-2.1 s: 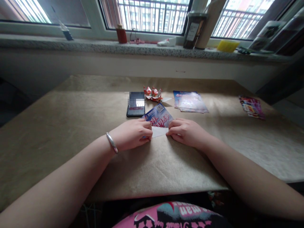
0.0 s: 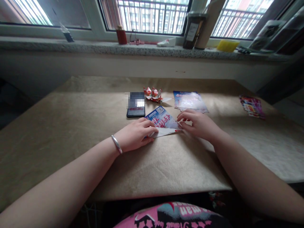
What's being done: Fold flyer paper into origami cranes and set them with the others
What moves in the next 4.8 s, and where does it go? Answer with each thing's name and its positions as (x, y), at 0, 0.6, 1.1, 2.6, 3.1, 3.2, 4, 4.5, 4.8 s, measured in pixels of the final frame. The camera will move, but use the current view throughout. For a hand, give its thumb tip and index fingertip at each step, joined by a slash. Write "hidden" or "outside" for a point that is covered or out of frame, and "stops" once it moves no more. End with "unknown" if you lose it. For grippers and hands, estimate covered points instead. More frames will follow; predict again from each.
blue and orange flyer paper: (163, 123) (170, 130) (169, 135) (163, 117) (164, 116) (164, 116) (165, 116) (167, 117) (169, 118)
left hand: (153, 138)/(158, 133) (156, 136)/(163, 138) (154, 137)/(158, 134) (153, 133)/(158, 127) (153, 133)/(158, 123) (152, 134)/(157, 122) (154, 136)/(158, 123) (154, 136)/(159, 126) (154, 140)/(160, 129)
right hand: (181, 124)/(178, 123) (176, 125)/(171, 118) (179, 124)/(173, 125) (173, 130)/(166, 122) (172, 128)/(165, 122) (171, 130)/(164, 125) (172, 127)/(166, 124) (172, 127)/(169, 129) (177, 126)/(176, 128)

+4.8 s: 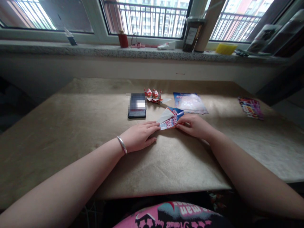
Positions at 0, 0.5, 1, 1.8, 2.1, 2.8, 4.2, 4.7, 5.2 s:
blue and orange flyer paper: (170, 118) (173, 120) (173, 121) (174, 121) (174, 121) (169, 123) (168, 123) stops
left hand: (155, 139)/(161, 129) (157, 145)/(164, 130) (158, 145)/(165, 131) (159, 145)/(165, 131) (159, 145)/(165, 131) (159, 144)/(166, 131) (159, 141)/(164, 132) (157, 142)/(163, 133) (155, 141)/(162, 134)
right hand: (177, 126)/(176, 128) (179, 123)/(180, 124) (177, 123)/(180, 124) (179, 121)/(183, 124) (179, 122)/(182, 122) (171, 126)/(168, 123) (167, 126)/(170, 126) stops

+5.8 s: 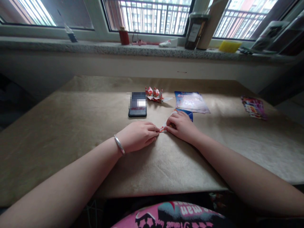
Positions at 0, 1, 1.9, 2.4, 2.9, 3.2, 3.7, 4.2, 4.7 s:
blue and orange flyer paper: (188, 115) (188, 115) (188, 115) (188, 115) (173, 116) (181, 116) (180, 114) (169, 119) (171, 117)
left hand: (156, 138)/(160, 136) (160, 135)/(163, 133) (154, 136)/(159, 134) (153, 135)/(160, 134) (155, 135)/(163, 133) (150, 135)/(159, 134) (154, 136)/(156, 134) (154, 135)/(156, 134) (157, 135)/(160, 132)
right hand: (164, 128)/(168, 127) (164, 127)/(168, 126) (164, 127)/(167, 127) (164, 128)/(168, 127) (169, 130)/(166, 131) (165, 133)/(161, 133) (163, 132)/(160, 133) (169, 131)/(166, 134) (164, 132)/(160, 133)

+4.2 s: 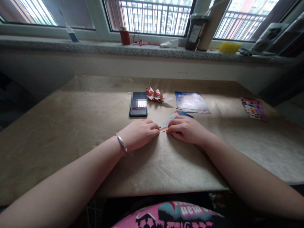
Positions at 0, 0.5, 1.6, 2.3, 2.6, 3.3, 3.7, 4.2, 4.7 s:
left hand: (156, 135)/(158, 135) (158, 135)/(161, 132) (156, 135)/(158, 134) (155, 137)/(162, 133) (156, 136)/(161, 134) (156, 136)/(162, 134) (156, 137)/(161, 134) (156, 136)/(160, 134) (151, 134)/(151, 136)
right hand: (171, 132)/(167, 134) (165, 132)/(162, 133) (171, 131)/(169, 133) (175, 130)/(173, 133) (178, 129)/(176, 133) (184, 129)/(181, 132) (188, 129)/(185, 132) (189, 129)/(187, 132) (191, 129)/(188, 132)

